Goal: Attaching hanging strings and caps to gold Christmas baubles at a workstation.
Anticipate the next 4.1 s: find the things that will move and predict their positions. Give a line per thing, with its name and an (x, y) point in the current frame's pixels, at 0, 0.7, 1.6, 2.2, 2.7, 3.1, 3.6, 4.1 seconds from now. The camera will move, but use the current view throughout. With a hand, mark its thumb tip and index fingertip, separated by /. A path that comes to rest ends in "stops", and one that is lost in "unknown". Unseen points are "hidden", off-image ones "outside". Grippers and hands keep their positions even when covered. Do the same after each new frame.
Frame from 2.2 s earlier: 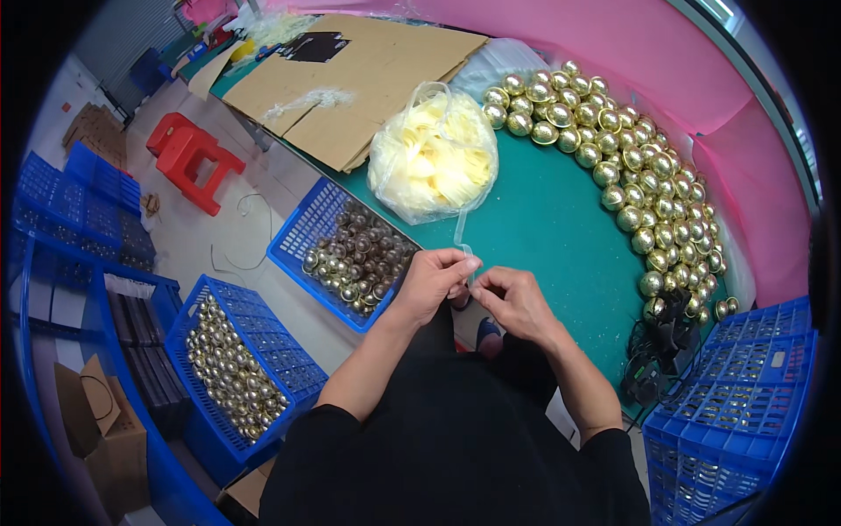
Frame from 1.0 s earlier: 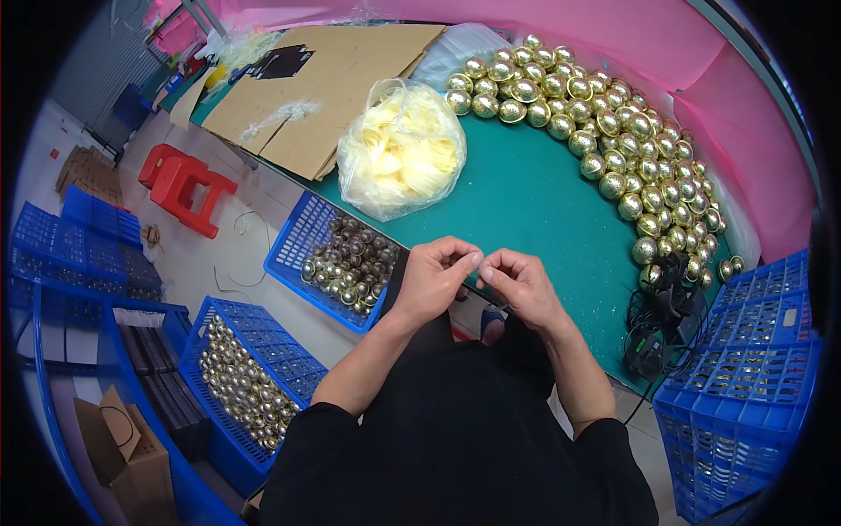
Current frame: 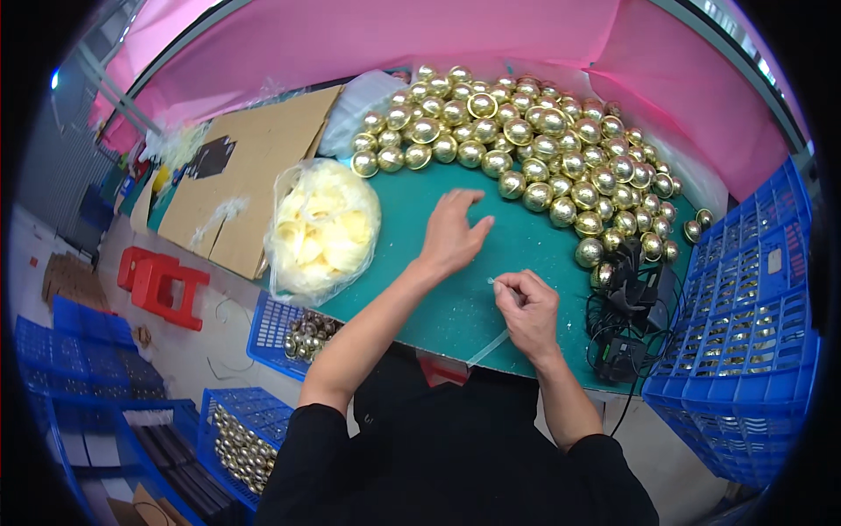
sheer pale ribbon: (491, 345) (511, 332) (495, 313) (485, 301) (479, 307) (485, 320) (464, 299) (459, 290)
gold bauble: (511, 185) (503, 234) (481, 306) (483, 314) (475, 314) (465, 313) hidden hidden
left hand: (499, 220)/(489, 194) (518, 249)/(511, 218) (499, 323)/(494, 286) (489, 305)/(493, 295) (463, 278)/(468, 281) (465, 278)/(471, 280) (467, 289)/(477, 284) (468, 290)/(471, 272)
right hand: (510, 286)/(511, 284) (539, 278)/(539, 278) (506, 298)/(506, 294) (502, 304)/(500, 296) (508, 317)/(501, 305) (496, 322)/(484, 305) (473, 304)/(465, 311) (472, 309)/(464, 318)

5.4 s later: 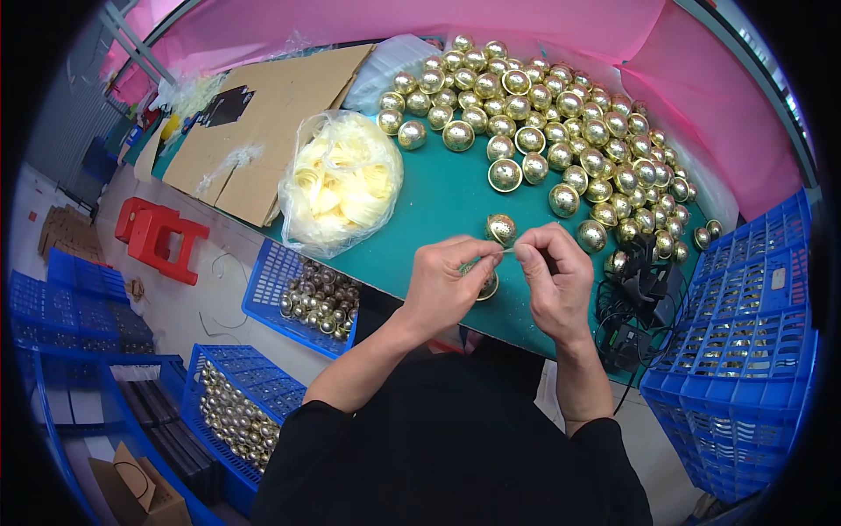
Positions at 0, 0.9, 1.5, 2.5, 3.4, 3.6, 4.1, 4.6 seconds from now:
sheer pale ribbon: (507, 250) (492, 304) (476, 268) (482, 265) (483, 264) (468, 266) (381, 279) hidden
gold bauble: (484, 283) (483, 351) (470, 296) (475, 291) (464, 306) (448, 309) (380, 316) hidden
left hand: (506, 261)/(510, 246) (499, 283)/(504, 277) (485, 266)/(486, 266) (486, 264)/(498, 262) (482, 280)/(482, 278) (464, 282)/(466, 278) (378, 293)/(381, 290) (332, 297)/(333, 292)
right hand: (531, 245)/(533, 249) (517, 283)/(516, 277) (494, 275)/(496, 266) (495, 267)/(496, 262) (507, 255)/(502, 249) (492, 265)/(487, 253) (415, 257)/(412, 257) (395, 185)/(395, 179)

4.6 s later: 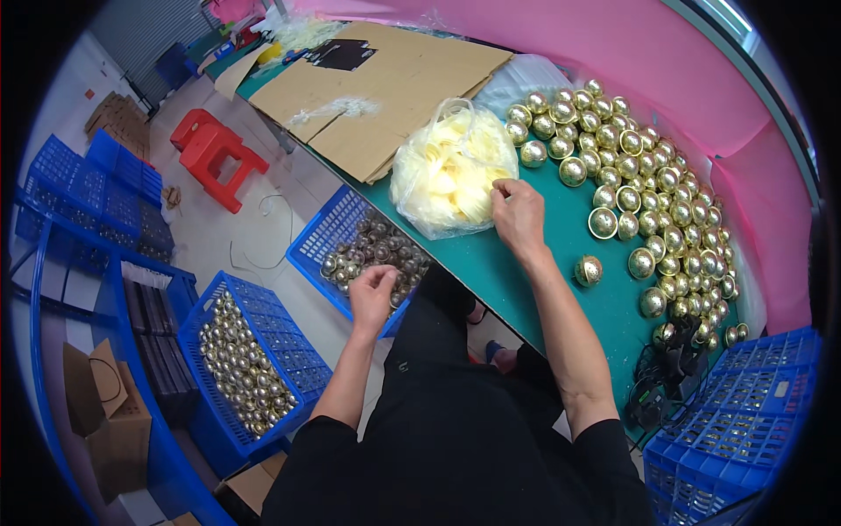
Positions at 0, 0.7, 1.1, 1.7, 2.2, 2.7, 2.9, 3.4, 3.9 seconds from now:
sheer pale ribbon: hidden hidden (489, 233) (506, 262) (514, 265) (555, 288) (559, 290) (557, 307) (555, 325)
left hand: (401, 272)/(403, 268) (449, 278)/(454, 277) (488, 240)/(501, 250) (504, 239)/(501, 248) (494, 192)/(493, 203) (528, 238)/(533, 210) (523, 271)/(537, 245) (564, 315)/(581, 285) (565, 311)/(569, 316)
right hand: (507, 190)/(507, 184) (491, 175)/(494, 172) (509, 249)/(509, 256) (534, 283)/(535, 283) (558, 297)/(559, 293) (603, 317)/(602, 313) (611, 321)/(611, 315) (621, 316)/(615, 303) (614, 303)/(610, 276)

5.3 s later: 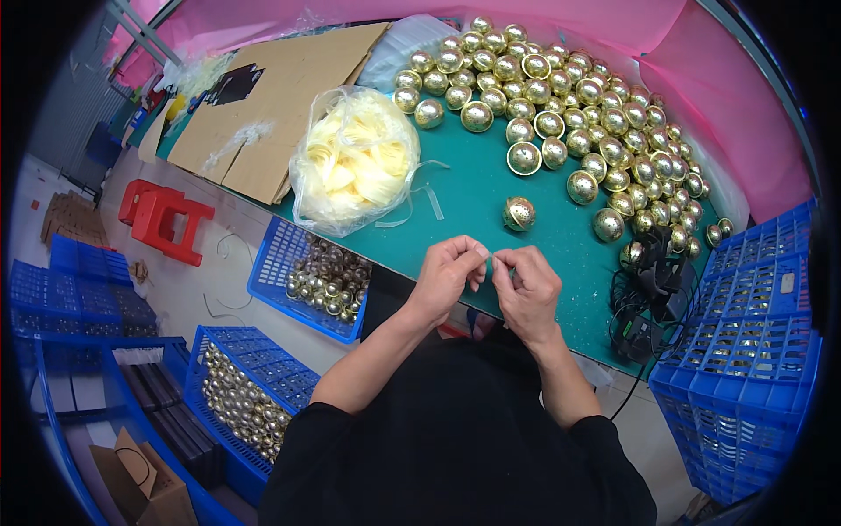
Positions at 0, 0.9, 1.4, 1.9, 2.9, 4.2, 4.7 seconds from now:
gold bauble: (518, 213) (539, 244) (517, 256) (519, 260) (491, 253) hidden (497, 258)
sheer pale ribbon: (490, 256) (532, 321) (529, 325) (530, 325) (525, 282) (506, 244) (510, 244)
left hand: (494, 246)/(495, 261) (553, 263)/(554, 220) (528, 281)/(535, 240) (531, 263)/(535, 241) (506, 220)/(510, 222) (507, 243)/(518, 219) (507, 239)/(509, 217)
right hand: (508, 263)/(511, 258) (567, 249)/(566, 250) (547, 255)/(547, 254) (543, 256)/(544, 249) (532, 267)/(520, 253) (515, 250)/(504, 258) (527, 250)/(526, 246)

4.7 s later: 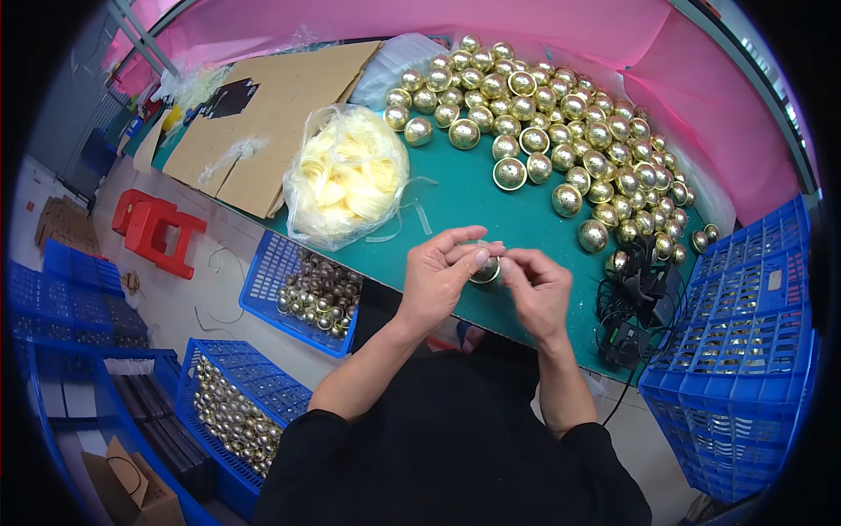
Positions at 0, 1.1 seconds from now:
gold bauble: (484, 268) (482, 228)
left hand: (494, 250)/(495, 230) (512, 247)/(515, 239)
right hand: (513, 260)/(512, 257) (540, 264)/(527, 265)

